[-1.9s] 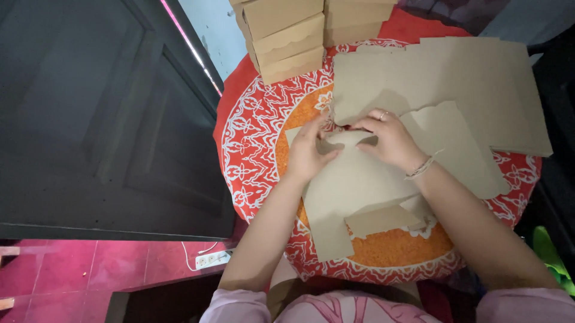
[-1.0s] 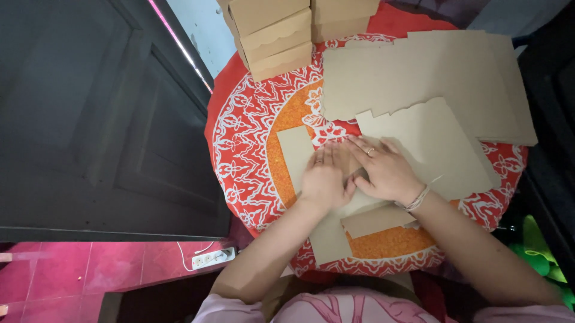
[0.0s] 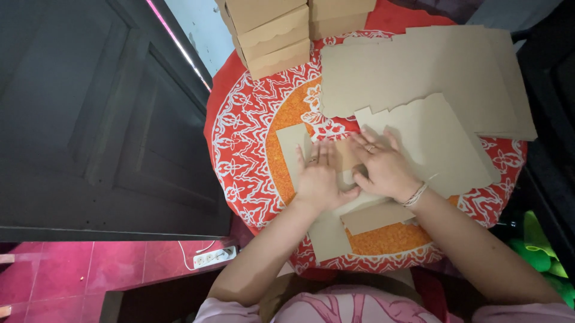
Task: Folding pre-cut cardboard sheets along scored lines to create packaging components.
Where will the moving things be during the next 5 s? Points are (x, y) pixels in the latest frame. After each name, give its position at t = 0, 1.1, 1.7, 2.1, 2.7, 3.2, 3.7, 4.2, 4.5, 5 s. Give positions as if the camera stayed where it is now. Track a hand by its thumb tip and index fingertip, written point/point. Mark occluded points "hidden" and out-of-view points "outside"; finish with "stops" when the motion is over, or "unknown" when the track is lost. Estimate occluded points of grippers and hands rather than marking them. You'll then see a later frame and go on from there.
die-cut cardboard box blank: (383, 170) (382, 172) (383, 175) (382, 172) (371, 183) (365, 189) stops
left hand: (359, 192)/(330, 142) (331, 160)/(329, 137) (335, 166)/(326, 139) (377, 221)/(367, 175) (327, 238)/(325, 243) (311, 234)/(300, 244) (372, 264)/(370, 228) (385, 291)/(370, 222) (376, 286)/(362, 223) (362, 285)/(355, 226)
right hand: (356, 172)/(350, 141) (352, 155)/(348, 133) (362, 252)/(356, 207) (432, 223)/(450, 195) (391, 244)/(392, 213) (378, 241)/(374, 227) (371, 216)/(376, 209) (382, 247)/(377, 226) (376, 251)/(369, 227) (386, 253)/(378, 229)

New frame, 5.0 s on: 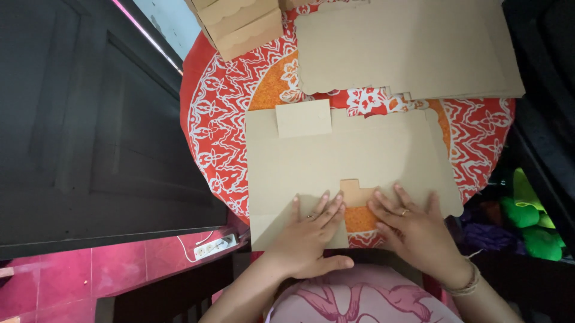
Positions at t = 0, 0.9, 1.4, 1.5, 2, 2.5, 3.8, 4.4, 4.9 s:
die-cut cardboard box blank: (349, 163) (350, 166) (349, 166) (349, 167) (348, 168) (348, 168) (344, 166) (343, 171) (335, 171)
left hand: (355, 263)/(344, 204) (351, 189)/(326, 115) (342, 162)/(341, 135) (345, 167)/(343, 137) (346, 175)/(339, 127) (350, 176)/(344, 129) (341, 170)/(339, 132) (356, 228)/(341, 152) (344, 200)/(333, 155)
right hand: (378, 227)/(369, 204) (343, 138)/(348, 103) (348, 145)/(346, 134) (342, 154)/(341, 132) (350, 160)/(358, 128) (349, 162)/(358, 127) (414, 187)/(427, 156) (433, 190)/(462, 168) (385, 209)/(392, 185)

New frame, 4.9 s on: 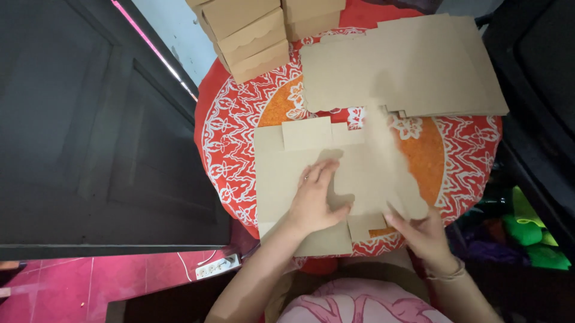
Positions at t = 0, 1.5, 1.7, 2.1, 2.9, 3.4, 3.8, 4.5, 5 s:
die-cut cardboard box blank: (340, 181) (295, 196) (295, 199) (298, 188) stops
left hand: (349, 206)/(338, 165) (258, 222)/(255, 197) (255, 223)/(249, 197) (301, 229)/(302, 205) (295, 234)/(310, 216) (331, 232)/(326, 221) (334, 207)/(327, 196) (348, 244)/(340, 206) (355, 252)/(335, 208)
right hand: (388, 217)/(393, 195) (319, 165)/(303, 119) (323, 161)/(315, 138) (323, 135)/(324, 124) (325, 136)/(322, 123) stops

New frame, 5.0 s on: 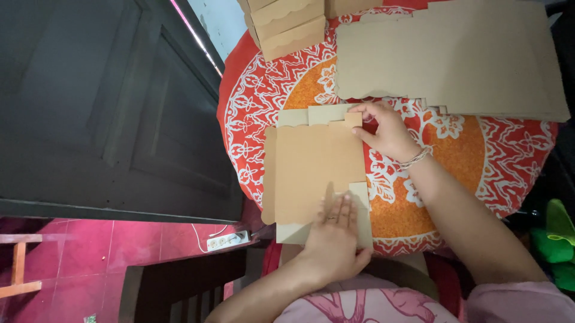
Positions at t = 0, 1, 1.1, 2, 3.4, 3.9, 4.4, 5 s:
die-cut cardboard box blank: (319, 175) (317, 175) (318, 176) (316, 177) (332, 177) stops
left hand: (370, 250)/(354, 202) (365, 186)/(339, 134) (363, 186)/(333, 134) (359, 187)/(336, 131) (312, 154)/(314, 125) (330, 161)/(314, 134) (334, 167)/(314, 130) (313, 230)/(310, 174)
right hand: (355, 129)/(351, 113) (347, 173)/(344, 140) (348, 172)/(346, 139) (342, 175)/(347, 133) (336, 152)/(338, 128) (334, 157)/(332, 139) (337, 156)/(336, 140) (338, 155)/(333, 137)

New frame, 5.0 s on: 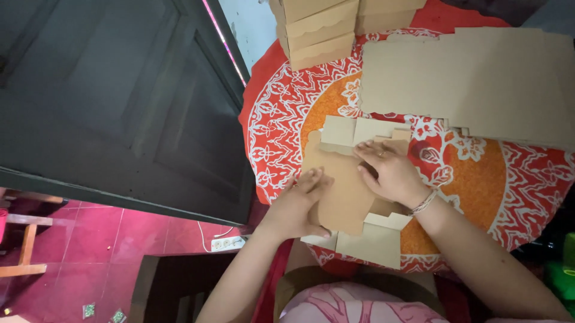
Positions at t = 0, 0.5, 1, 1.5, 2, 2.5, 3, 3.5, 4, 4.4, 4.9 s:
die-cut cardboard box blank: (354, 189) (353, 189) (351, 186) (351, 186) (351, 188) (351, 187) (351, 188) (351, 187) (354, 186) (352, 185) (343, 180)
left hand: (329, 239)/(329, 183) (332, 219)/(329, 213) (347, 208)/(340, 204) (341, 245)/(354, 212) (355, 249)/(337, 201) (355, 255)/(348, 205) (359, 259)/(340, 206) (361, 258)/(359, 207) (316, 223)/(316, 227) (332, 222)/(292, 190) (345, 242)/(346, 225)
right hand: (358, 168)/(354, 149) (357, 170)/(352, 152) (357, 171)/(352, 152) (359, 169)/(351, 150) (347, 177)/(341, 151) (338, 178)/(333, 149) (345, 184)/(342, 151) (332, 183)/(321, 152) (362, 140)/(362, 141) (370, 138)/(367, 136) (382, 124)/(376, 126)

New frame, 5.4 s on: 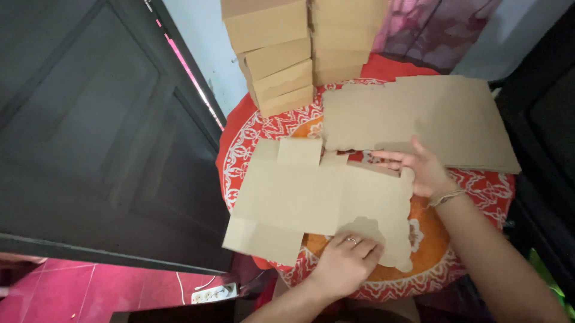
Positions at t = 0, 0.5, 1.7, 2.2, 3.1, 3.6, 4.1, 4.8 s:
die-cut cardboard box blank: (319, 199) (331, 213) (323, 213) (321, 213) (321, 213) (321, 214) (320, 208) (334, 209)
left hand: (373, 256)/(379, 247) (364, 261)/(373, 254) (375, 272)/(385, 248) (403, 295)/(392, 253) (397, 315)/(391, 255) (332, 254)/(330, 220) (334, 230)/(323, 209) (353, 259)/(343, 250)
right hand: (412, 136)/(372, 156) (393, 191)/(377, 180) (362, 208)/(359, 183) (344, 212)/(357, 182) (346, 215)/(363, 186) (373, 266)/(366, 225) (364, 229)/(371, 231) (384, 242)/(391, 242)

